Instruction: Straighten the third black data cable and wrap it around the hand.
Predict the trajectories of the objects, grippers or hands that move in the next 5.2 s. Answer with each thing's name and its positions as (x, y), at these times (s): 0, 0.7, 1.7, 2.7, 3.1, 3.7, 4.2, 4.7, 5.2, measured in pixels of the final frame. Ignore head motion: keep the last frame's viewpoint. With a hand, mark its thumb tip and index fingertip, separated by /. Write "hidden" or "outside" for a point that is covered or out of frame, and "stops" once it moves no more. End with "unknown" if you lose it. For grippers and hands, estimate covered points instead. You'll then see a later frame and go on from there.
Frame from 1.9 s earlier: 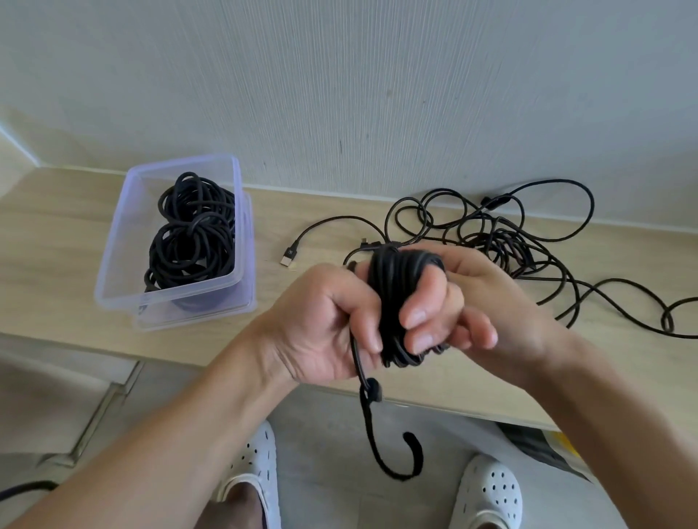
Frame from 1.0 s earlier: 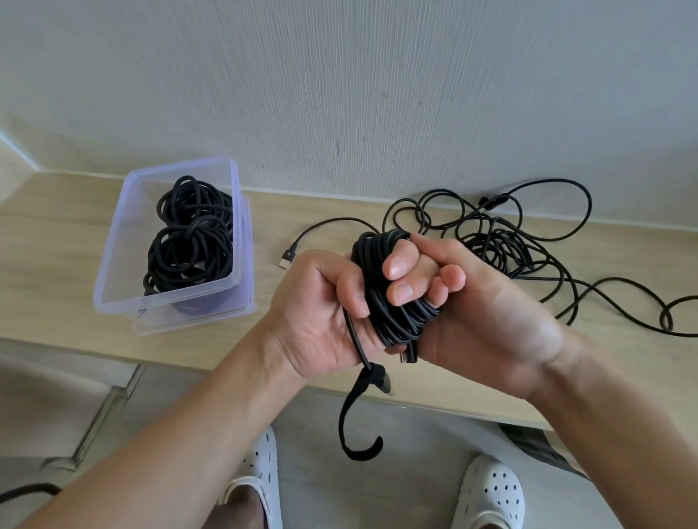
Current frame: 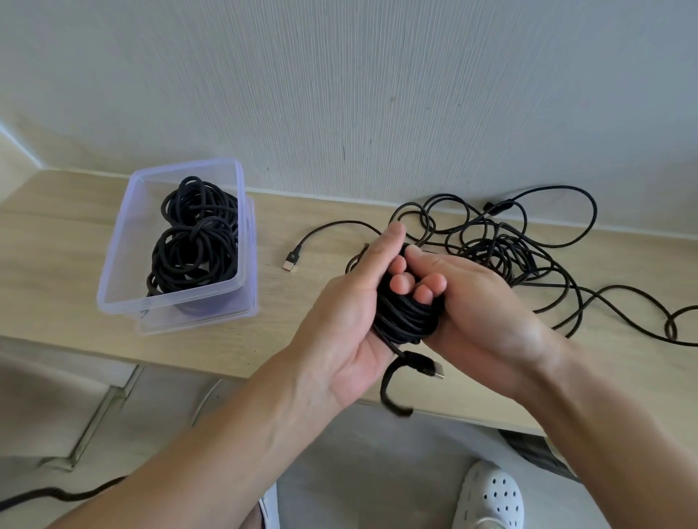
coiled black USB cable with strap: (406, 305) (396, 300) (397, 288) (394, 279) (395, 275) (390, 248) (385, 243) (353, 247) (362, 245)
left hand: (405, 222)/(403, 266) (387, 231)/(392, 270) (380, 226)/(381, 263) (378, 217)/(382, 258) (408, 228)/(404, 268) (429, 231)/(403, 241) (420, 266)/(433, 259) (371, 257)/(392, 243) (386, 244)/(403, 239)
right hand: (405, 248)/(398, 271) (395, 247)/(381, 284) (407, 289)/(390, 291) (418, 246)/(378, 281) (406, 255)/(404, 290) (417, 244)/(378, 259) (411, 235)/(408, 234) (384, 305)/(372, 315) (403, 289)/(386, 277)

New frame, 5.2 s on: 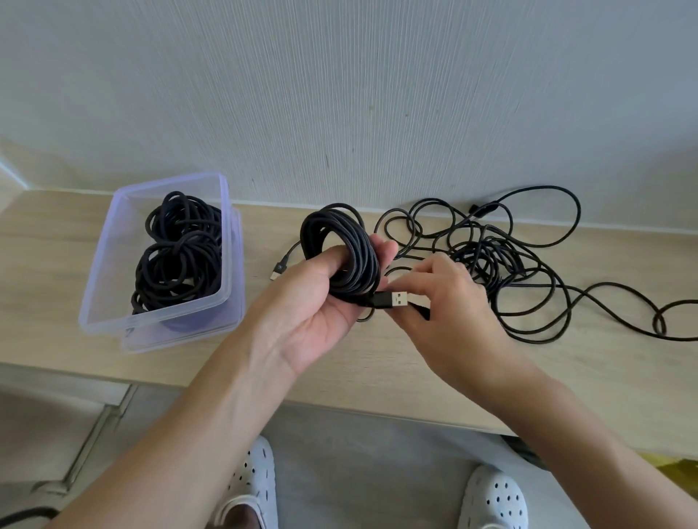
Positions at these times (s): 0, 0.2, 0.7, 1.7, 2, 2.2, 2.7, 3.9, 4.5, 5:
coiled black USB cable with strap: (341, 254) (342, 256) (326, 254) (374, 277) (383, 282) (388, 283) (406, 294) (388, 293) (374, 274) (324, 270)
left hand: (366, 252)/(381, 246) (366, 254)/(383, 251) (348, 252)/(364, 244) (388, 288)/(405, 278) (396, 292)/(423, 282) (399, 300)/(429, 288) (412, 321)/(443, 290) (416, 305)/(437, 308) (403, 283)/(426, 273) (341, 275)/(347, 265)
right hand: (385, 296)/(368, 285) (397, 286)/(378, 286) (396, 297)/(384, 308) (381, 280)/(366, 265) (389, 281)/(387, 244) (401, 287)/(382, 258) (402, 300)/(397, 277) (399, 290)/(377, 298) (410, 281)/(403, 286) (391, 302)/(390, 312)

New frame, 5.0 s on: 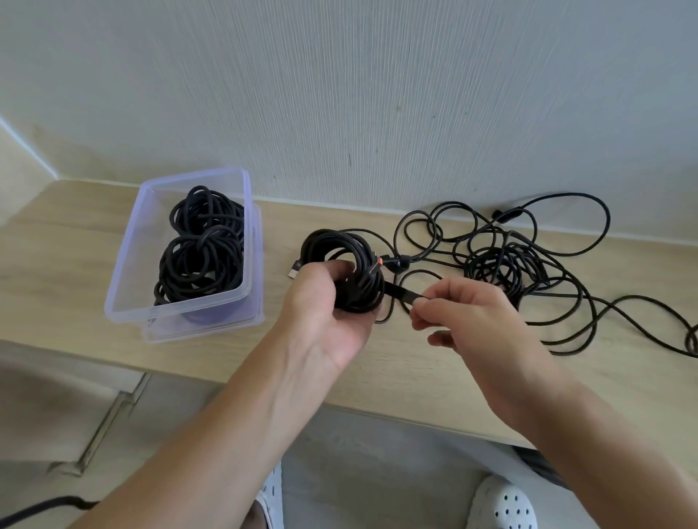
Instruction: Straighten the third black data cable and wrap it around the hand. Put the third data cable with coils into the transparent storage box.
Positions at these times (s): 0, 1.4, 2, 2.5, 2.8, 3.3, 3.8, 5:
coiled black USB cable with strap: (345, 269) (349, 251) (368, 264) (391, 263) (397, 255) (389, 240) (300, 202) (146, 201)
left hand: (361, 275)/(368, 266) (353, 282)/(347, 274) (385, 287)/(400, 273) (408, 269)/(435, 253) (409, 260)/(435, 250) (392, 240)/(427, 249) (305, 188)/(343, 209) (153, 194)/(148, 170)
right hand: (412, 305)/(411, 315) (365, 302)/(384, 312) (385, 291)/(378, 261) (404, 276)/(400, 257) (409, 280)/(403, 273) (397, 259)/(402, 285) (306, 249)/(304, 240) (171, 213)/(177, 199)

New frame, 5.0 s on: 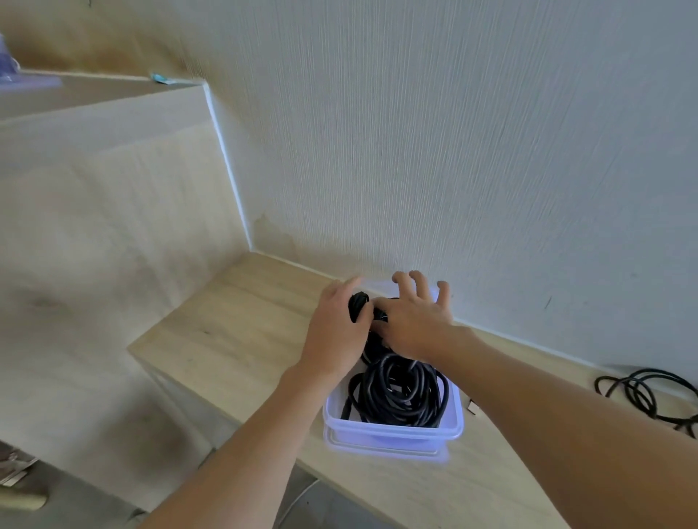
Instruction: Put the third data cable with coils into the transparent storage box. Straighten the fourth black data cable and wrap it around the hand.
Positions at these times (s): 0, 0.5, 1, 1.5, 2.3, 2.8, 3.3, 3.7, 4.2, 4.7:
coiled black USB cable with strap: (365, 309) (369, 320) (366, 318) (375, 322) (361, 325) (362, 325) (356, 324) stops
long loose black USB cable: (643, 393) (643, 393) (643, 393) (643, 393) (643, 393) (643, 393) (643, 393) (643, 393) (643, 393) (641, 410)
left hand: (368, 302)/(364, 277) (373, 344)/(392, 298) (366, 339)/(372, 311) (354, 329)/(367, 294) (364, 298)/(349, 297) (349, 299)/(345, 314) (512, 314)/(554, 322) (546, 417)/(565, 393) (487, 400)/(505, 407) (497, 412)/(499, 424)
right hand: (370, 318)/(369, 302) (377, 326)/(371, 309) (375, 321)/(369, 302) (378, 320)/(371, 300) (381, 322)/(376, 302) (383, 321)/(375, 303) (569, 365)/(539, 364) outside (694, 521)/(663, 500) (644, 512)/(614, 494)

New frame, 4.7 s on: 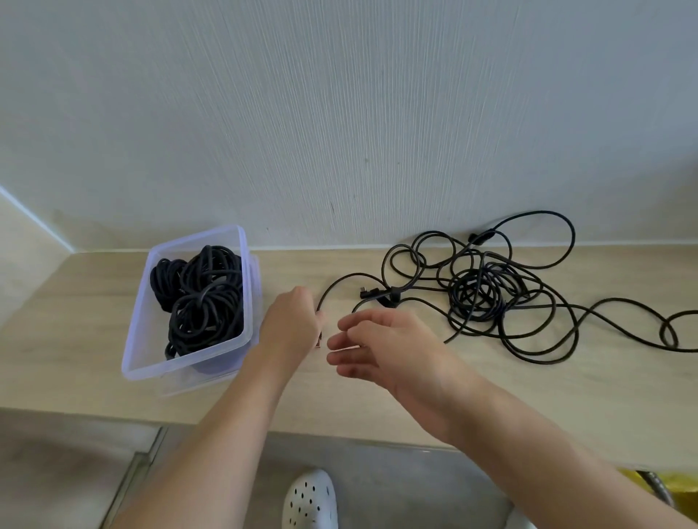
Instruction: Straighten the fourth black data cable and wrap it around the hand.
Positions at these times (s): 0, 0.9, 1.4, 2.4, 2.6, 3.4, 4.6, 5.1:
long loose black USB cable: (434, 267) (418, 326) (396, 247) (406, 100) (420, 77) (410, 7) outside (465, 57)
left hand: (313, 311)/(306, 319) (310, 242)/(332, 292) (226, 78)/(286, 183) unknown
right hand: (355, 335)/(336, 332) (307, 198)/(256, 221) unknown

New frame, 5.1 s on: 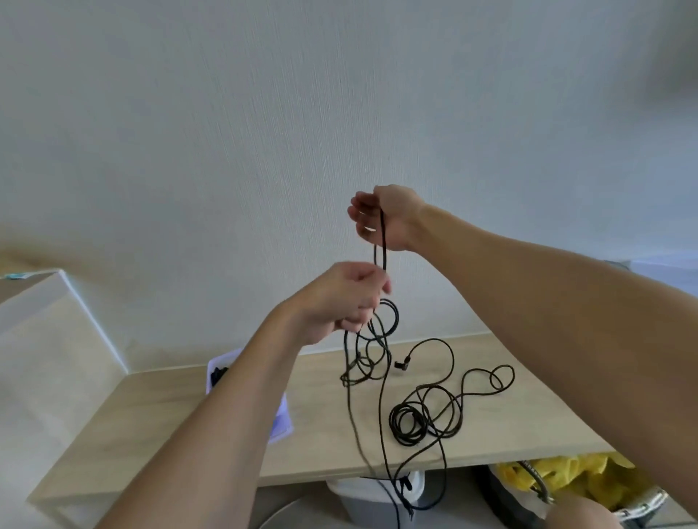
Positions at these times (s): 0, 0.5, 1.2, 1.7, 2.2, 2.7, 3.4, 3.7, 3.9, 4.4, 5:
long loose black USB cable: (383, 262) (384, 273) (373, 265) (368, 280) (354, 263) (343, 275) (352, 277) (360, 275) (335, 269) (361, 280) (350, 269)
left hand: (380, 278)/(383, 292) (372, 309)/(376, 322) (364, 301)/(371, 316) (354, 313)/(362, 332) (353, 279)/(361, 289) (351, 260)/(359, 272) (340, 299)/(355, 308) (350, 325)/(355, 345) (340, 267)/(347, 277) (357, 316)/(354, 336) (358, 275)/(363, 286)
right hand: (376, 199)/(359, 201) (381, 207)/(366, 206) (371, 210)/(360, 211) (373, 216)/(357, 229) (366, 226)/(356, 221) (351, 230)/(345, 227) (364, 228)/(352, 223) (362, 222)/(352, 210) (338, 229)/(329, 222) (352, 216)/(343, 208) (344, 219)/(333, 212)

